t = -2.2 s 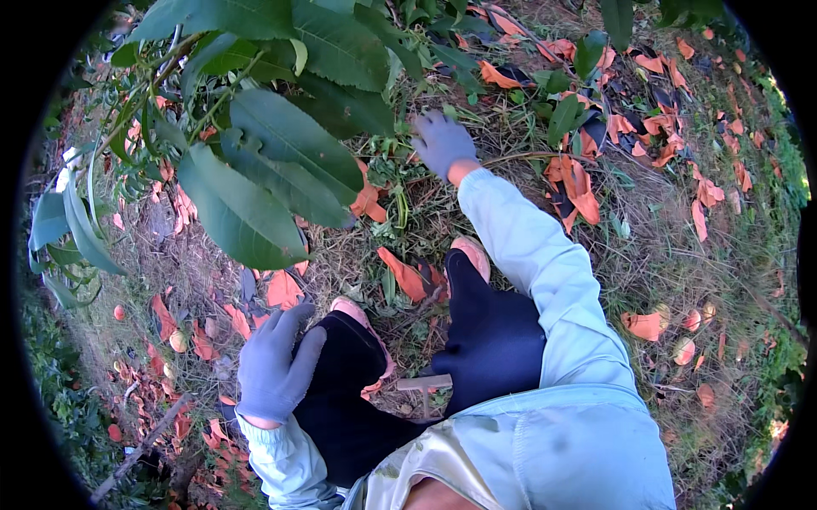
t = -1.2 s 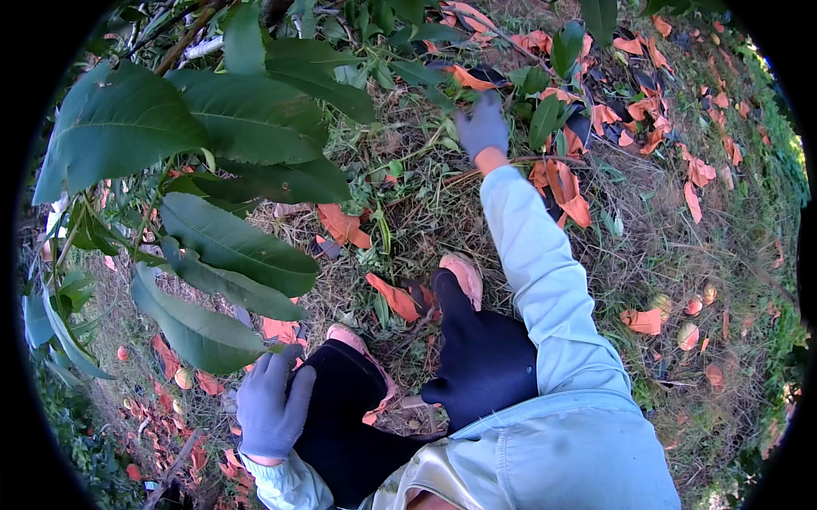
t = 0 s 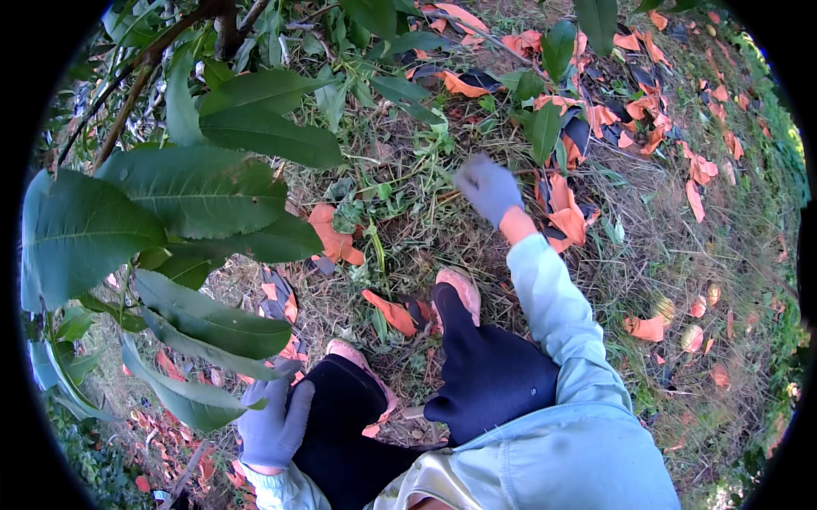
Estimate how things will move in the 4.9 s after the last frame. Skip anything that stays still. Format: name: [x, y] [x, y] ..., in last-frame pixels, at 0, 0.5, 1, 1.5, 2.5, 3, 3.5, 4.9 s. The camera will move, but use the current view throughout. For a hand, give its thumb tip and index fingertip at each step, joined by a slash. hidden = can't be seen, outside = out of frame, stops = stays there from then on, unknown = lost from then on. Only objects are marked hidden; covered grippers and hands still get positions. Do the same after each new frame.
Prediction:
small leafy green weed: [437, 138] [430, 145] [414, 187] hidden hidden hidden hidden hidden
left hand: [301, 388]/[292, 366] [279, 377]/[271, 357] [279, 384]/[272, 365] [290, 392]/[281, 371] [317, 423]/[307, 403] [316, 422]/[308, 403] [326, 412]/[316, 393] [329, 405]/[322, 388]
right hand: [459, 179]/[464, 176] [425, 128]/[438, 113] [423, 176]/[417, 169] [503, 152]/[522, 132] [430, 197]/[426, 157] [531, 255]/[532, 246] [573, 253]/[577, 245] [606, 317]/[624, 320]

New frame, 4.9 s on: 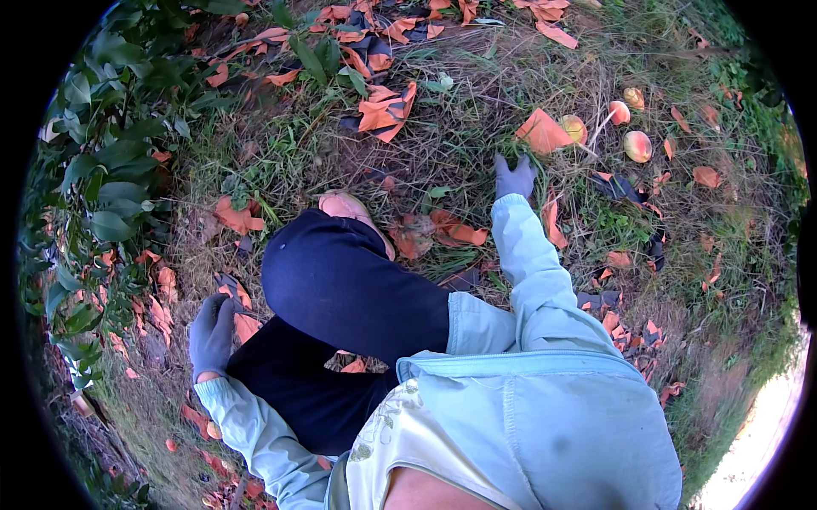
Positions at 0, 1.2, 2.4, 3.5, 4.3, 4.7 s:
handful of green grass: [500, 150] [508, 187] [508, 150] [483, 232] hidden hidden
left hand: [225, 302]/[227, 300] [232, 301]/[231, 297] [244, 279]/[241, 277] [252, 275]/[247, 271] [225, 298]/[225, 287] [268, 255]/[263, 246]
right hand: [497, 158]/[527, 155] [492, 215]/[505, 195] [499, 149]/[508, 155] [482, 242]/[481, 227] [500, 173]/[507, 174] [501, 186]/[505, 186]

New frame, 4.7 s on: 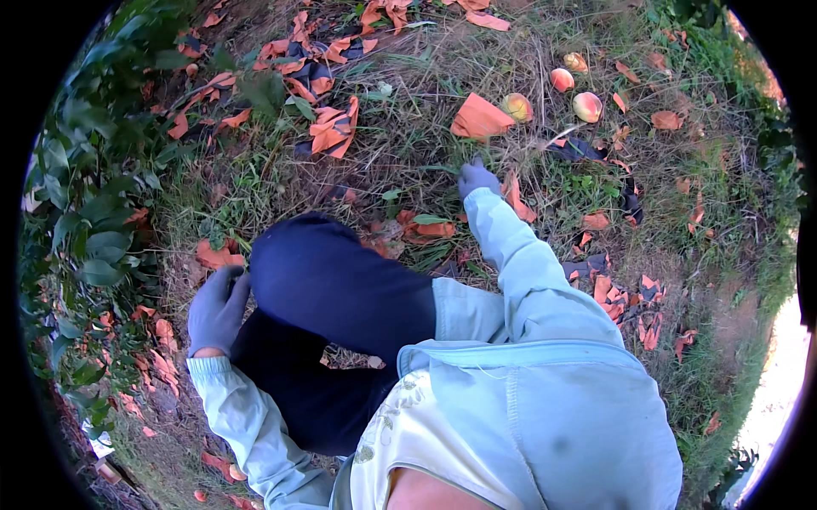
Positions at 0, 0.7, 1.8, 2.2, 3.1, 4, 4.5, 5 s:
left hand: [243, 278]/[238, 271] [213, 271]/[217, 265] [233, 223]/[232, 225] [237, 229]/[238, 231] [232, 233]/[230, 231] [236, 228]/[236, 230] [251, 200]/[248, 199] [215, 242]/[216, 249]
right hand: [459, 176]/[464, 175] [504, 291]/[508, 280] [441, 148]/[441, 158] [468, 217]/[472, 224] [459, 167]/[466, 153] [480, 202]/[487, 206] [599, 238]/[596, 239] [572, 170]/[560, 181]

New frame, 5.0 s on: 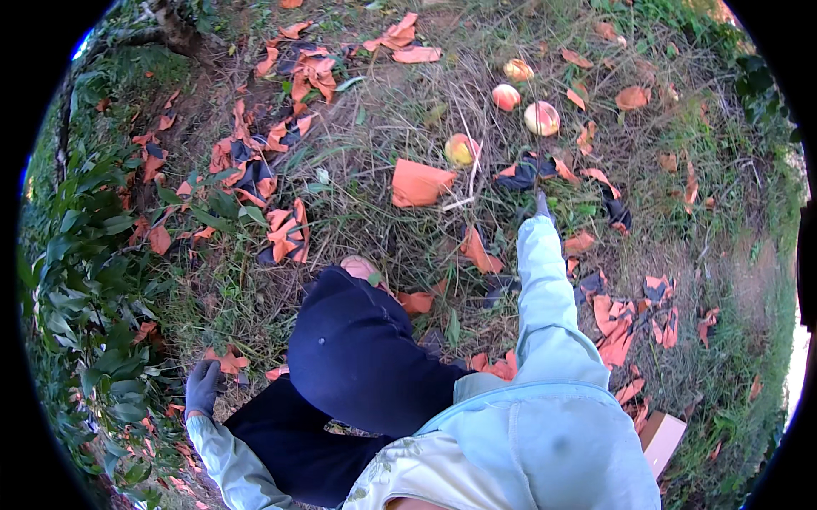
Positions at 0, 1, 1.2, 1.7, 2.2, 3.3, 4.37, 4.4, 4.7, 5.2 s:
tuft of green weeds: [562, 201] [562, 201] [562, 201] [562, 201] [562, 201] [556, 216] [543, 200] [542, 200] hidden hidden
left hand: [215, 363]/[218, 366] [212, 354]/[214, 352] [213, 350]/[214, 347] [214, 360]/[216, 360] [213, 362]/[216, 363] [217, 361]/[220, 364] [219, 357]/[221, 357] [219, 358]/[220, 359] [218, 364]/[219, 364] [219, 372]/[221, 373]
right hand: [546, 190]/[537, 203] [517, 295]/[524, 298] [522, 330]/[525, 327] [504, 208]/[528, 199] [501, 204]/[509, 205] [542, 220]/[558, 216] [531, 228]/[543, 218] [525, 224]/[539, 210] [518, 256]/[517, 223] [471, 87]/[472, 85]

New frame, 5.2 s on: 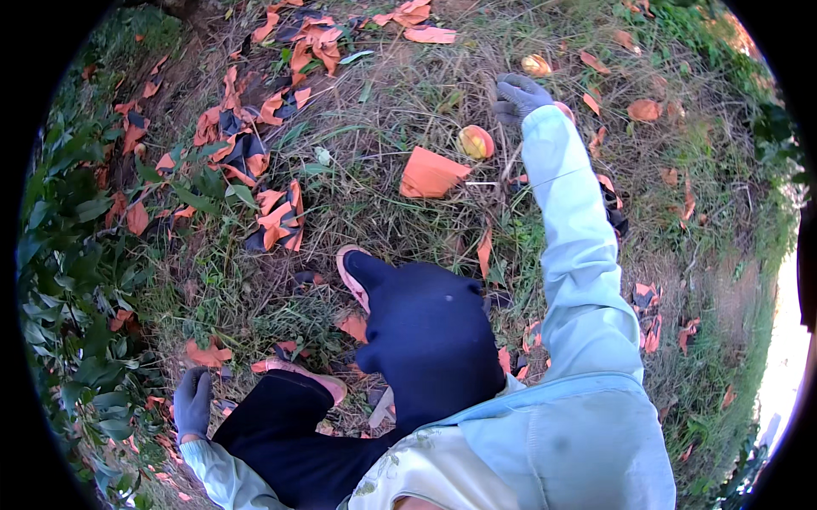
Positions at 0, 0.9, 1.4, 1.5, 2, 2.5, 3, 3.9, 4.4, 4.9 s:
left hand: [205, 377]/[206, 377] [204, 375]/[200, 366] [211, 372]/[204, 364] [212, 368]/[204, 358] [203, 358]/[198, 350] [198, 362]/[193, 354] [204, 374]/[197, 363] [212, 380]/[204, 369] stops
right hand: [498, 81]/[497, 79] [335, 147]/[342, 128] [351, 77]/[363, 77] [341, 64]/[353, 56] [324, 136]/[314, 113] [316, 141]/[323, 139] [372, 104]/[385, 92] [337, 143]/[341, 134] [310, 174]/[292, 169] [329, 173]/[332, 170]

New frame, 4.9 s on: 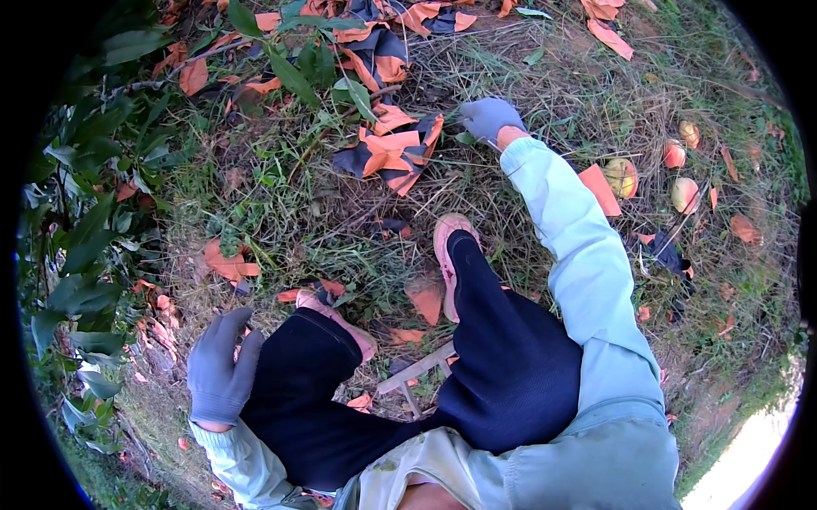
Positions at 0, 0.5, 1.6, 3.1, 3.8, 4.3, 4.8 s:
clump of long green grass: hidden [528, 98] [528, 98] [540, 111] [555, 95] [583, 128] hidden
left hand: [252, 335]/[244, 314] [243, 351]/[235, 332] [258, 338]/[247, 318] [260, 342]/[250, 319] [263, 333]/[254, 313] [255, 349]/[246, 330] [241, 363]/[235, 343]
right hand: [470, 122]/[470, 119] [568, 100]/[570, 84] [463, 169]/[459, 156] [569, 128]/[575, 130] [575, 103]/[581, 93] [609, 146]/[614, 144] [511, 196]/[517, 166]

